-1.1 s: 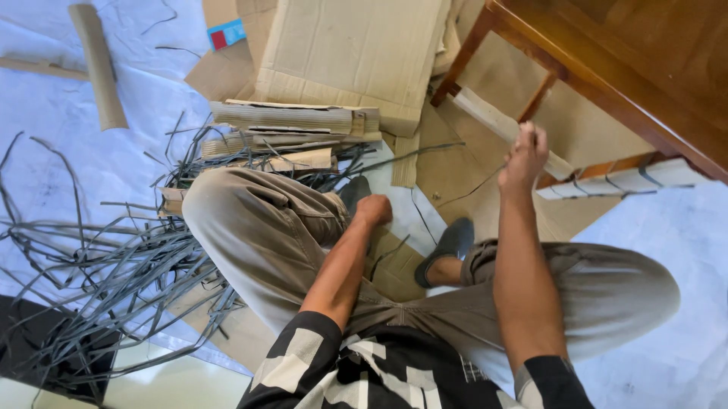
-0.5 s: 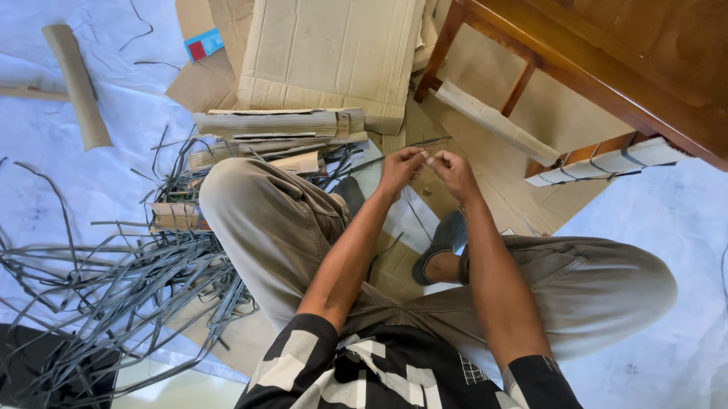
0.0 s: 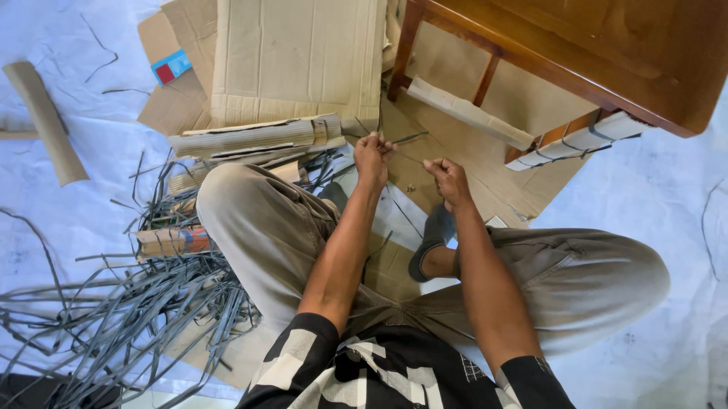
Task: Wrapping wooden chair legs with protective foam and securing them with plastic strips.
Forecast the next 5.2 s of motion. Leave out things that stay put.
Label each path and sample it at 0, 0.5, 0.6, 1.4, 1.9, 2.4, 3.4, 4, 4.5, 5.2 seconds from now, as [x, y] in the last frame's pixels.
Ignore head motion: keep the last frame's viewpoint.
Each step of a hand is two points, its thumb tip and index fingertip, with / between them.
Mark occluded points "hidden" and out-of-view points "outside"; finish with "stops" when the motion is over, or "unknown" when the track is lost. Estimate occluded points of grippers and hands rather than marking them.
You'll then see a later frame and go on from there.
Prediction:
thin dark plastic strip: [409, 157] [430, 166] [435, 166] [484, 165] [487, 164] [488, 158] [503, 150] [493, 156] hidden hidden
left hand: [375, 132]/[374, 135] [417, 125]/[415, 131] [426, 128]/[424, 134] [493, 122]/[498, 114] [485, 146]/[504, 131] [480, 152]/[479, 149] [493, 132]/[484, 132] [510, 142]/[501, 141] [490, 150]/[482, 149] [486, 157]/[478, 154]
right hand: [424, 161]/[427, 166] [436, 173]/[436, 171] [438, 171]/[438, 169] [477, 194]/[478, 197] [486, 179]/[478, 181] [501, 156]/[497, 157] [501, 152]/[497, 164] [490, 165]/[483, 167] [508, 153]/[505, 154] [520, 148]/[508, 149]

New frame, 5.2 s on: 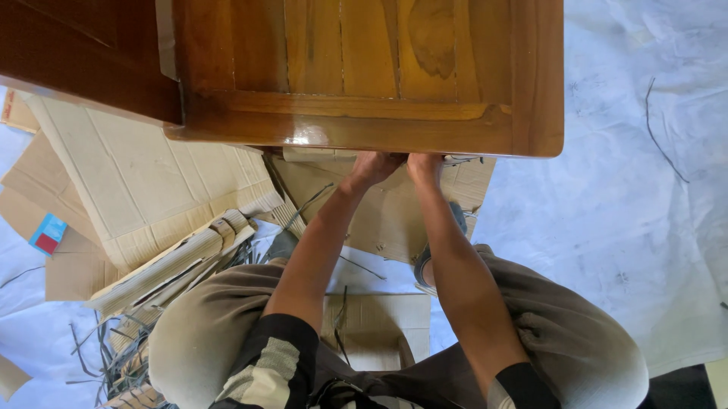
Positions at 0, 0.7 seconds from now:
right hand: [430, 144]/[420, 148] [422, 164]/[419, 159]

